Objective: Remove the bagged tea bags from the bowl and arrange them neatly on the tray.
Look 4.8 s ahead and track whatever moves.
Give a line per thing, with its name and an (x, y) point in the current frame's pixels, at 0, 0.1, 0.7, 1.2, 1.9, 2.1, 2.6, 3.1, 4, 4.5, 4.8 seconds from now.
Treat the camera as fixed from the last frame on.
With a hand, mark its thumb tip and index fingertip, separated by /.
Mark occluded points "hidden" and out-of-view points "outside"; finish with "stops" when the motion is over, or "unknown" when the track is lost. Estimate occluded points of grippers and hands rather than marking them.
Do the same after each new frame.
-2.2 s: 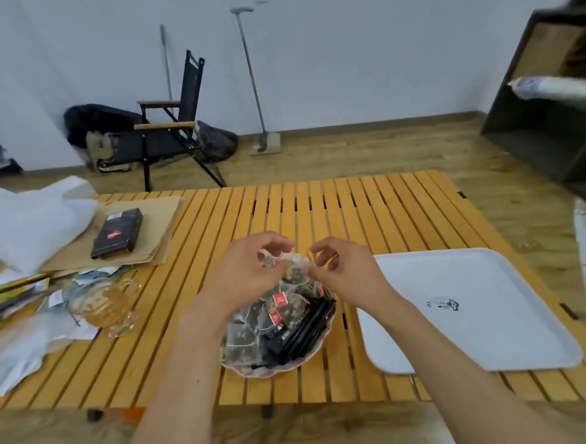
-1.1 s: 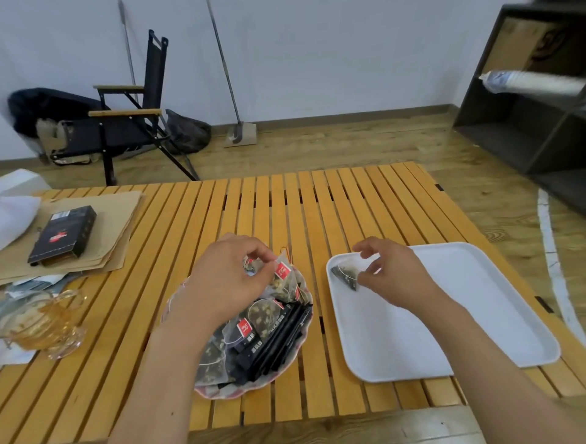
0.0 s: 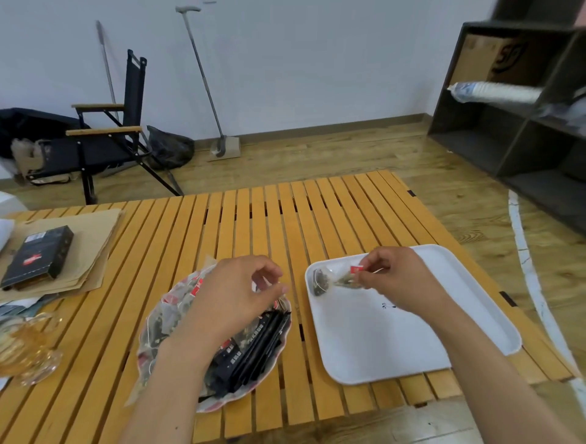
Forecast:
pyramid tea bag with red tag: (348, 277) (362, 277) (348, 283) (339, 273) stops
pyramid tea bag with red tag: hidden hidden hidden (265, 294) (261, 292) (262, 288) (386, 283) (367, 280) (358, 276) stops
pyramid tea bag with red tag: hidden hidden hidden hidden (195, 300) (193, 294) (323, 297) (343, 319) (345, 322) (372, 271) (372, 270)
left hand: (289, 286)/(284, 277) (275, 287)/(272, 277) (263, 287)/(262, 277) (249, 279)/(248, 268) (213, 316)/(206, 289) (208, 297)/(203, 288) (332, 295)/(331, 287) (325, 285)/(325, 289) (323, 302)/(328, 283) (339, 301)/(339, 276) (339, 301)/(340, 277)
right hand: (355, 275)/(361, 274) (369, 273)/(375, 271) (350, 283)/(354, 274) (334, 259)/(348, 251) (253, 296)/(264, 282) (273, 279)/(273, 267) (396, 271)/(391, 266) (373, 288)/(373, 268) (350, 324)/(355, 309) (385, 262)/(387, 251) (383, 285)/(382, 259)

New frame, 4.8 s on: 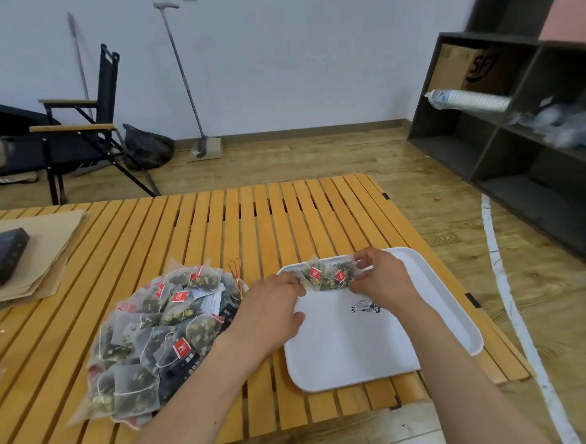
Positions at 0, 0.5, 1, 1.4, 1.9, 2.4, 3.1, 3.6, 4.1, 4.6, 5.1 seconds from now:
pyramid tea bag with pale herbs: (203, 330) (203, 330) (204, 330) (352, 266) (371, 273) (358, 273) stops
pyramid tea bag with red tag: (179, 308) (179, 306) (179, 305) (292, 292) (323, 322) (323, 321) (369, 270) stops
pyramid tea bag with red tag: (204, 278) (204, 278) (204, 278) (204, 278) (204, 278) (204, 278) (204, 278) (204, 278) (204, 278) (229, 268) (404, 263)
pyramid tea bag with dark leaves: hidden hidden hidden hidden hidden hidden hidden hidden hidden (182, 276) (320, 290)
left hand: (307, 305)/(309, 280) (233, 273)/(232, 258) (180, 292)/(183, 292) (288, 280)/(289, 281) (320, 309)/(316, 303) (317, 320)/(313, 309) (310, 308)/(319, 283) (300, 300)/(307, 281) (181, 273)/(201, 244) (167, 268)/(178, 264) (319, 279)/(320, 281)
right hand: (352, 288)/(353, 262) (286, 279)/(290, 265) (207, 318)/(204, 317) (363, 259)/(362, 259) (375, 286)/(381, 259) (361, 304)/(373, 282) (381, 265)/(387, 263) (368, 278)/(384, 261) (217, 278)/(229, 267) (238, 267)/(240, 268) (418, 261)/(418, 262)

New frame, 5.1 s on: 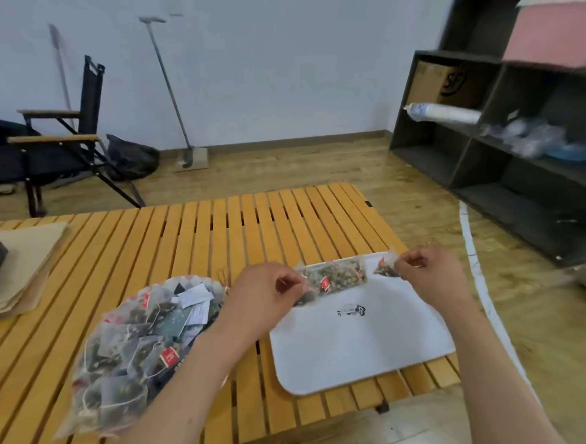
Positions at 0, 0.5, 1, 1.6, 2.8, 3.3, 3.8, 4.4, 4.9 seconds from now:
pyramid tea bag with red tag: (385, 266) (381, 275) (376, 273) (369, 270) stops
pyramid tea bag with dark leaves: (306, 295) (317, 311) (316, 316) (404, 260) (387, 264) stops
pyramid tea bag with red tag: hidden hidden hidden hidden hidden hidden (142, 313) (299, 297) (281, 315)
left hand: (305, 284)/(306, 286) (316, 318)/(321, 302) (296, 323)/(303, 309) (296, 304)/(305, 290) (296, 310)/(304, 289) (166, 293)/(162, 276) (123, 330)/(111, 322) (222, 304)/(229, 289) (235, 304)/(239, 301)
right hand: (398, 264)/(398, 265) (378, 280)/(386, 264) (343, 294)/(350, 276) (416, 254)/(415, 253) (389, 272)/(398, 258) (233, 305)/(231, 295) (158, 303)/(148, 298) (307, 300)/(306, 292) (293, 327)/(298, 306)

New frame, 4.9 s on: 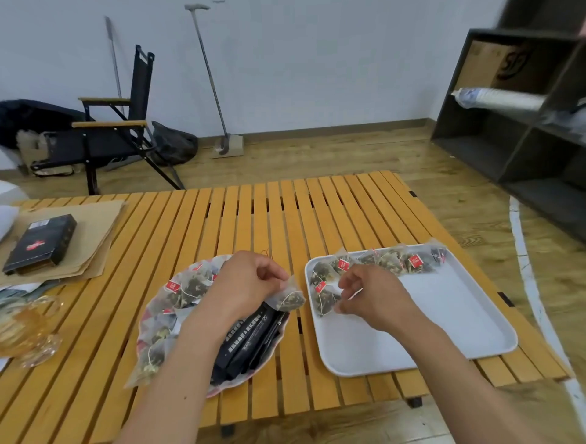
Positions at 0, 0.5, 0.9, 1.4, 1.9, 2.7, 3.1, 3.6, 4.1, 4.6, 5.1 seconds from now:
pyramid tea bag with white string: (288, 298) (294, 298) (329, 306) (363, 312) (341, 292) stops
pyramid tea bag with white string: hidden hidden (318, 313) (314, 311) (323, 312) (385, 293) (380, 295) (389, 295) (370, 288) (364, 290) (364, 287)
left hand: (283, 283)/(287, 281) (291, 283)/(295, 281) (322, 296)/(324, 292) (307, 291)/(311, 293) (314, 291)/(318, 290) (320, 302)/(314, 295) (334, 296)/(323, 270) (350, 295)/(317, 257) (336, 297)/(318, 265) (323, 282)/(305, 257) (198, 289)/(190, 269)
right hand: (336, 311)/(342, 291) (352, 294)/(334, 283) (345, 301)/(348, 297) (374, 323)/(379, 297) (346, 305)/(357, 286) (401, 302)/(395, 295) (382, 306)/(384, 289) (405, 295)/(406, 296) (375, 311)/(384, 288) (366, 297)/(377, 282) (184, 351)/(202, 297)

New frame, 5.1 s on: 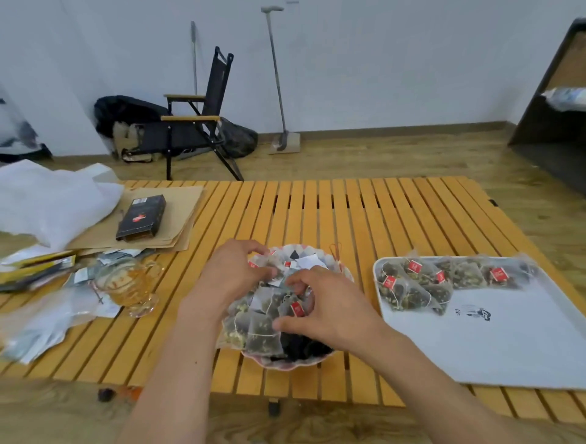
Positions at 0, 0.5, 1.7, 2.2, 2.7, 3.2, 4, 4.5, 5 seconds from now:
pyramid tea bag with red tag: (295, 309) (288, 292) (462, 304) (454, 299) (442, 297) stops
pyramid tea bag with dark leaves: hidden hidden (473, 331) (473, 331) (463, 334) (491, 300) (459, 285) stops
pyramid tea bag with white string: hidden (271, 269) (424, 343) (427, 351) (428, 355) (438, 343) (442, 344) (484, 299) (473, 297)
pyramid tea bag with red tag: hidden hidden (421, 351) (421, 358) (422, 359) (439, 349) (436, 341) (438, 340) (436, 336)
left hand: (277, 272)/(269, 253) (267, 256)/(270, 254) (446, 338)/(450, 319) (451, 349)/(454, 333) (453, 346)/(451, 341) (466, 331)/(466, 328) (456, 366)/(445, 327) (453, 354)/(448, 326) (432, 352)/(433, 326)
right hand: (270, 324)/(283, 279) (291, 282)/(288, 282) (481, 307)/(481, 293) (456, 301)/(474, 291) (477, 344)/(483, 337) (512, 301)/(524, 312) (495, 358)/(498, 347) (515, 301)/(528, 308) (459, 355)/(481, 352)

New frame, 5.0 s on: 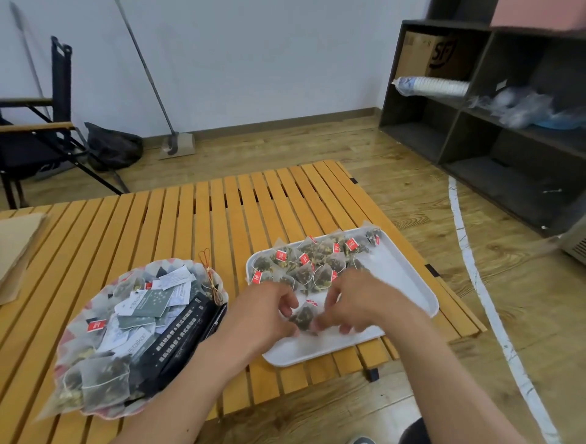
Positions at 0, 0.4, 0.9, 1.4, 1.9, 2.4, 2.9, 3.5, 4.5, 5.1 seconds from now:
pyramid tea bag with red tag: (305, 316) (376, 265) (368, 263) (338, 264) stops
pyramid tea bag with white string: (105, 382) (105, 382) (105, 382) (105, 382) (105, 382) (105, 382) (109, 358) (295, 241) (362, 254) hidden
pyramid tea bag with yellow herbs: (67, 395) (67, 395) (67, 395) (67, 395) (67, 395) (67, 395) (66, 398) (228, 287) (282, 300) (283, 294)
left hand: (297, 333)/(296, 309) (298, 325)/(298, 300) (302, 338)/(293, 298) (297, 337)/(287, 300) (270, 332)/(256, 303) (47, 349)/(33, 336) (41, 420)/(41, 389) (209, 295)/(206, 287) (270, 297)/(275, 293) (270, 288)/(274, 283)
right hand: (311, 331)/(333, 321) (389, 269)/(395, 272) (383, 262)/(391, 260) (388, 266)/(392, 246) (365, 261)/(361, 256) (96, 362)/(110, 334) (94, 344)/(92, 335) (292, 235)/(295, 236) (355, 267)/(364, 249) (331, 290)/(331, 275)

